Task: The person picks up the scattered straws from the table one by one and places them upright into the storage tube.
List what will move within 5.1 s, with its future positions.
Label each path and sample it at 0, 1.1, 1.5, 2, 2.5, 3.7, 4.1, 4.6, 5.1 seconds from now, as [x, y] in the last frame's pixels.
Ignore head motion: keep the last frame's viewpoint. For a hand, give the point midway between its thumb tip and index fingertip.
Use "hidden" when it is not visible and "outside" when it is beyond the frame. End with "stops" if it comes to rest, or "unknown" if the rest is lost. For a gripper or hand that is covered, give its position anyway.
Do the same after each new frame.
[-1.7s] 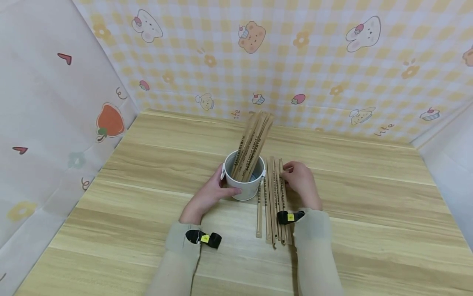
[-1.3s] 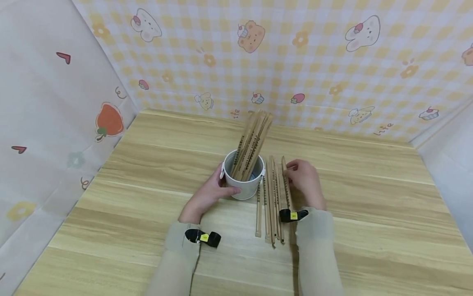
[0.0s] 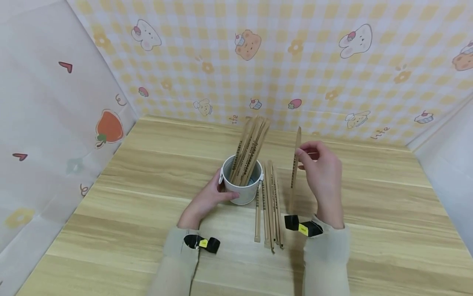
paper-wrapped straw: [296, 158] [309, 149] [312, 146] [285, 148] [271, 152] [259, 154] stops
right hand: [297, 149] [318, 140] [324, 140] [296, 138] [279, 140] [263, 148] [256, 152] [266, 149] [273, 156]

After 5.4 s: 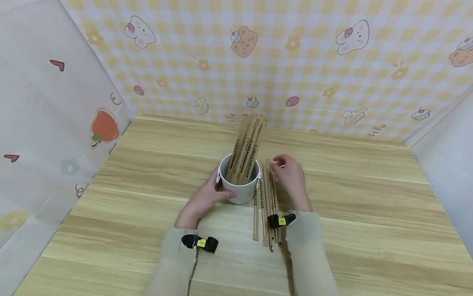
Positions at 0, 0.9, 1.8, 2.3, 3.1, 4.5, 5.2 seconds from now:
paper-wrapped straw: [276, 203] [275, 205] [279, 202] [281, 195] [289, 162] [307, 146] [275, 150]
right hand: [270, 162] [272, 170] [273, 171] [278, 165] [290, 145] [327, 134] [287, 135]

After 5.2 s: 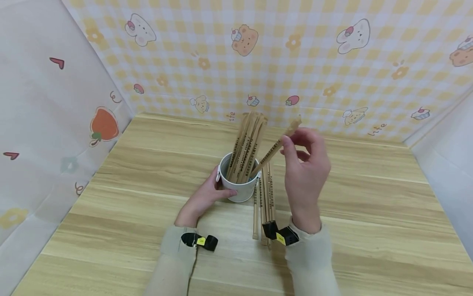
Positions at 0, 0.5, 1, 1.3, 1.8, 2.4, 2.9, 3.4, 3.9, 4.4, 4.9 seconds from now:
paper-wrapped straw: [275, 149] [265, 154] [260, 154] [258, 153] [252, 152] [251, 151] [251, 151] [251, 151] hidden hidden hidden
right hand: [287, 134] [273, 136] [266, 139] [266, 140] [257, 145] [258, 145] [271, 146] [272, 157] [269, 165] [270, 167] [276, 162]

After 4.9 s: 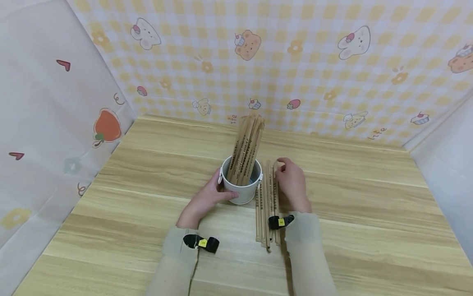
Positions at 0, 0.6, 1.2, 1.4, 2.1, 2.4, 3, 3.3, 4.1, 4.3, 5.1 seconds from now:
paper-wrapped straw: [276, 201] [281, 180] [287, 168] [294, 160] [302, 145] [285, 146] [268, 153] [262, 155] [256, 153] stops
right hand: [277, 165] [285, 151] [298, 139] [308, 135] [322, 131] [300, 130] [278, 134] [270, 137] [263, 142] [262, 143] [268, 148]

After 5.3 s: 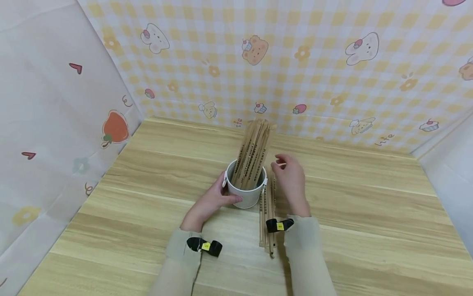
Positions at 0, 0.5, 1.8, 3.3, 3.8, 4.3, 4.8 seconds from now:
paper-wrapped straw: [273, 210] [273, 210] [283, 197] [300, 157] [317, 150] [311, 149] [279, 155]
right hand: [272, 159] [272, 170] [276, 174] [305, 143] [323, 144] [315, 142] [282, 144]

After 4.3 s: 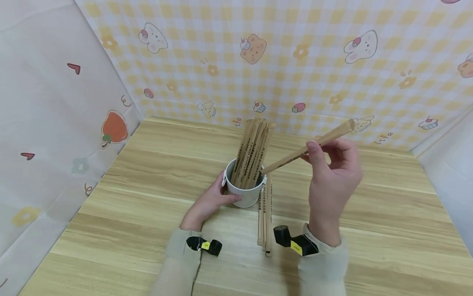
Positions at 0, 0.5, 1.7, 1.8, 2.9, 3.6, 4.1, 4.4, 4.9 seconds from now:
paper-wrapped straw: [309, 148] [277, 154] [261, 157] stops
paper-wrapped straw: [268, 214] [268, 214] [268, 214] [268, 214] [268, 214] [268, 214] [270, 215] [270, 215] [279, 215]
right hand: [314, 141] [281, 143] [263, 150] [262, 151] [269, 159] [267, 171] [268, 174] [267, 176] [272, 177]

